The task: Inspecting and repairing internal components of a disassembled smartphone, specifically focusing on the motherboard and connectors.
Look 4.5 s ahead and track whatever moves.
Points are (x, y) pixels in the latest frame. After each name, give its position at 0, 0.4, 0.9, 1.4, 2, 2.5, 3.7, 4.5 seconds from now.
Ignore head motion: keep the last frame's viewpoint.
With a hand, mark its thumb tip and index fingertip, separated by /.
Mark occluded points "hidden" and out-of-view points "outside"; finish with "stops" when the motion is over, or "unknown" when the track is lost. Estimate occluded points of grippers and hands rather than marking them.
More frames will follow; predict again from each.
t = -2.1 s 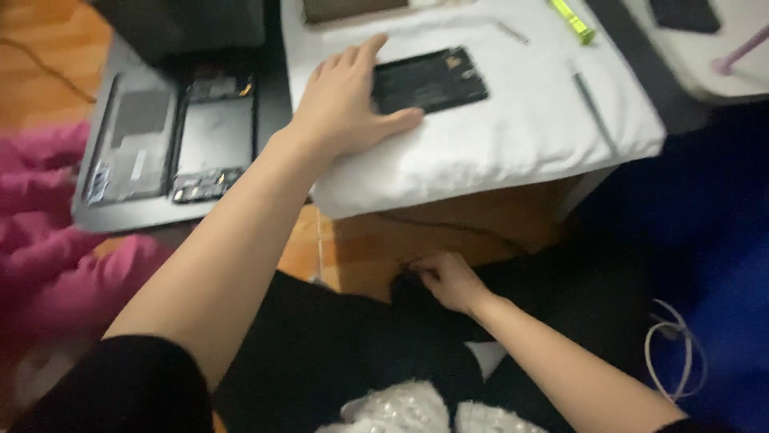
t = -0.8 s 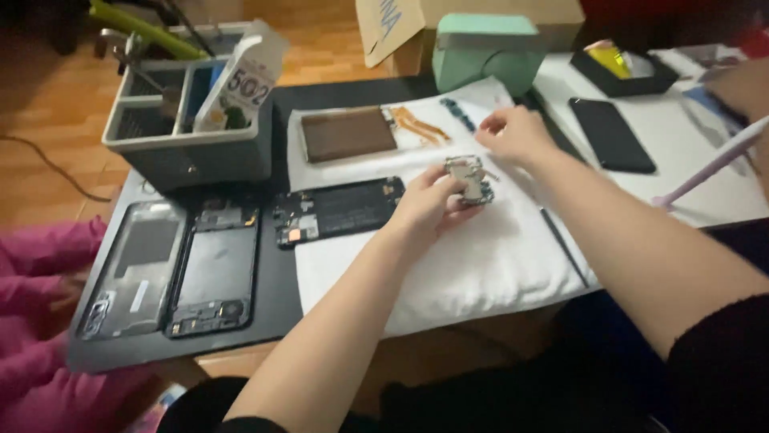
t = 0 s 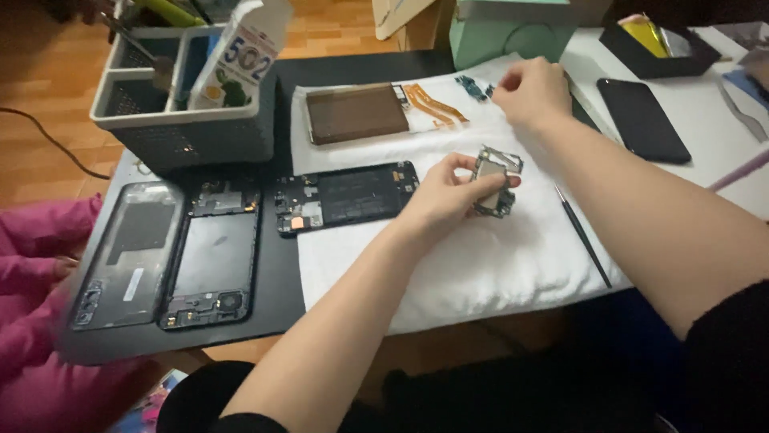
phone motherboard: (495, 182) (495, 177) (505, 171) (503, 179) (496, 174) (503, 177) (502, 209) (501, 210)
small blue-black camera module: (490, 91) (500, 138) (532, 144) (547, 161) (548, 175) (550, 179) (514, 179) (513, 179)
left hand: (506, 173)/(481, 172) (500, 170)/(491, 171) (501, 189)/(494, 173) (490, 199)/(505, 169) (495, 195)/(502, 155) (510, 184)/(499, 167) (511, 189)/(510, 175) (512, 188)/(515, 174)
right hand: (500, 96)/(498, 99) (507, 139)/(510, 144) (539, 151)/(536, 142) (551, 169)/(557, 162) (544, 186)/(555, 167) (533, 193)/(556, 168) (514, 183)/(525, 180) (512, 186)/(524, 178)

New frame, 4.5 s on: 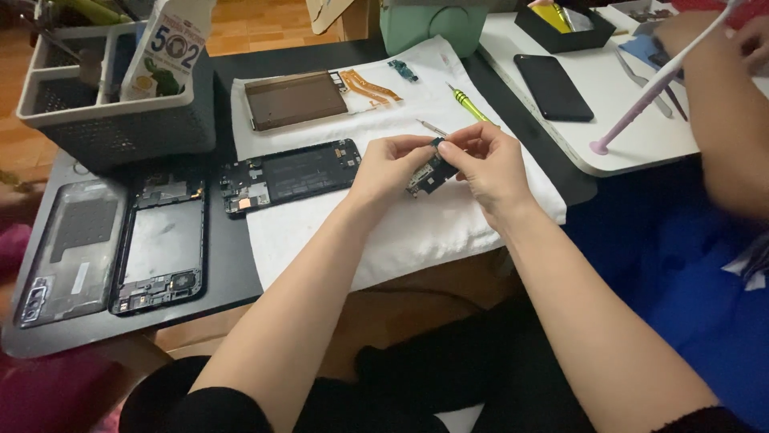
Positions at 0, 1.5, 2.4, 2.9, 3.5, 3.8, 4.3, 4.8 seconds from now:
small blue-black camera module: (437, 142) (444, 152) (444, 150) (431, 152) (444, 158) (447, 159) (440, 152) (438, 153)
left hand: (436, 149)/(440, 138) (435, 149)/(433, 145) (442, 151)/(432, 145) (450, 153)/(440, 147) (444, 154)/(438, 150) (448, 152)/(439, 149) (447, 158)/(440, 151) (447, 159)/(441, 150)
right hand: (438, 148)/(447, 140) (446, 163)/(447, 148) (451, 165)/(450, 146) (442, 165)/(442, 152) (447, 168)/(451, 157) (450, 163)/(453, 156) stops

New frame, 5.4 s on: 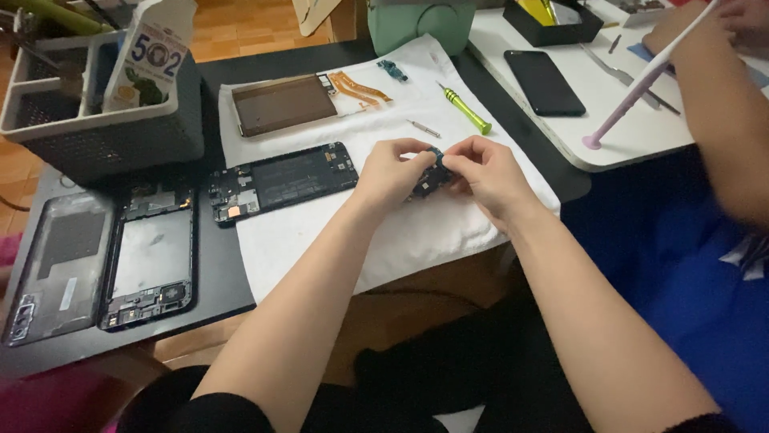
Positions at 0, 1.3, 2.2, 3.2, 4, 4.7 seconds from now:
phone motherboard: (430, 176) (437, 163) (429, 179) (432, 173) (430, 174) (425, 148)
small blue-black camera module: (435, 155) (455, 148) (441, 154) (434, 155) (435, 154) hidden
left hand: (433, 156)/(432, 150) (432, 162)/(427, 151) (441, 162)/(433, 155) (430, 159)/(423, 155) (429, 162)/(424, 154) (457, 137)/(412, 133)
right hand: (438, 160)/(443, 158) (455, 153)/(458, 146) (446, 160)/(447, 156) (439, 164)/(444, 160) (439, 165)/(445, 161) (432, 174)/(445, 168)

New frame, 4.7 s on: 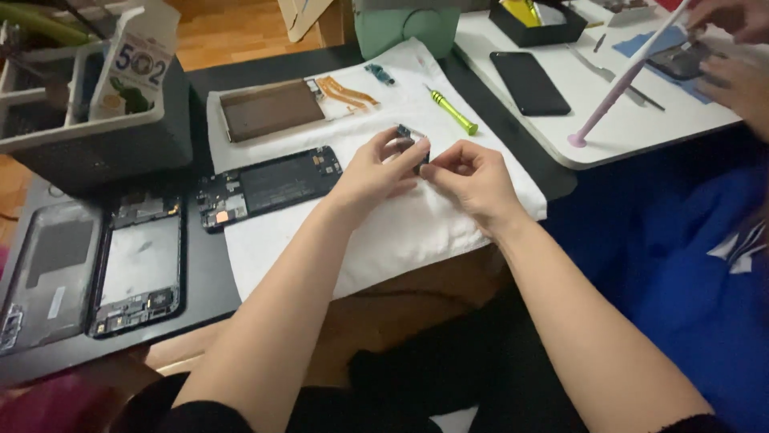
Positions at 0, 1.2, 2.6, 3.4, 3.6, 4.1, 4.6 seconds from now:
left hand: (439, 136)/(398, 133) (405, 157)/(395, 135) (405, 157)/(398, 123) (404, 146)/(396, 117) (404, 144)/(393, 116) (418, 155)/(413, 132) (408, 158)/(404, 131)
right hand: (418, 173)/(432, 167) (416, 179)/(427, 149) (502, 171)/(496, 163) (425, 166)/(431, 147) (426, 160)/(424, 161) stops

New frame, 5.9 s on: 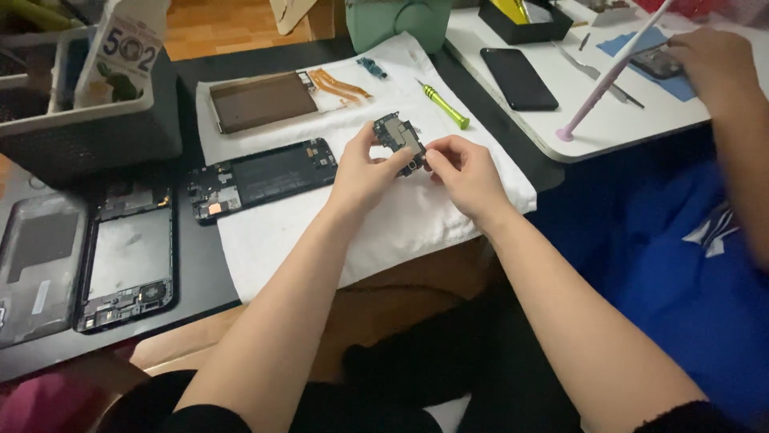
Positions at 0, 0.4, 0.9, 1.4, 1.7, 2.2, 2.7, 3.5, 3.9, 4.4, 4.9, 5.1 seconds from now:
phone motherboard: (400, 143) (401, 143) (407, 150) (401, 154) (397, 152) (394, 159) stops
white tissue: hidden (597, 172) (542, 316) (512, 299) (535, 255) (454, 147) (430, 164) stops
left hand: (408, 148)/(401, 128) (411, 147)/(400, 128) (408, 153)/(397, 128) (399, 156)/(393, 132) (397, 148)/(374, 139) (406, 161)/(389, 144) (398, 162)/(385, 131) stops
right hand: (431, 149)/(426, 148) (501, 133)/(506, 118) (470, 319)/(484, 291) (500, 314)/(530, 281) (532, 264)/(542, 272) (448, 162)/(445, 148) (437, 172)/(419, 162) stops

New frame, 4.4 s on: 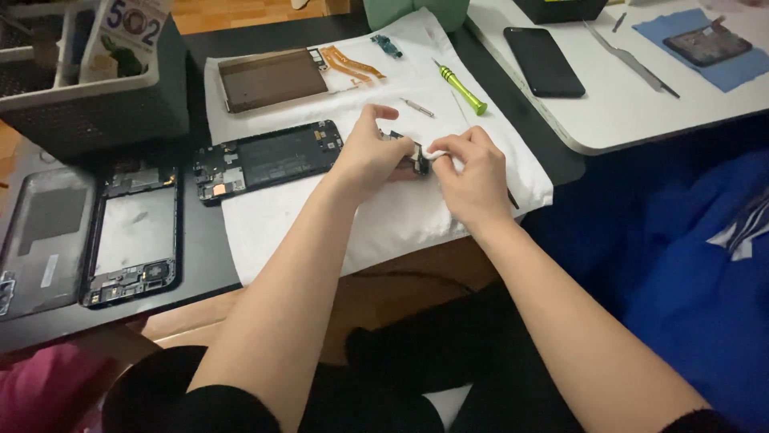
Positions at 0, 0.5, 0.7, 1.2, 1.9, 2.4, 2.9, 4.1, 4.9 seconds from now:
phone motherboard: (408, 153) (407, 153) (407, 154) (409, 154) (409, 153) (409, 154) (408, 150) (306, 147) (361, 145)
white tissue: (435, 154) (434, 154) (439, 157) (431, 161) (429, 164) (429, 170) (430, 169) (532, 137) (532, 137)
left hand: (409, 152)/(398, 119) (416, 154)/(404, 119) (411, 153)/(400, 119) (414, 155)/(403, 120) (409, 152)/(399, 120) (408, 153)/(396, 119) (406, 150)/(394, 117) (280, 123)/(294, 132) (267, 202)/(221, 125)
right hand: (447, 158)/(431, 155) (446, 160)/(430, 155) (448, 161)/(432, 158) (444, 165)/(431, 161) (445, 166)/(430, 162) (445, 170)/(429, 168) (445, 168)/(430, 167) (332, 155)/(336, 128) (376, 135)/(374, 121)

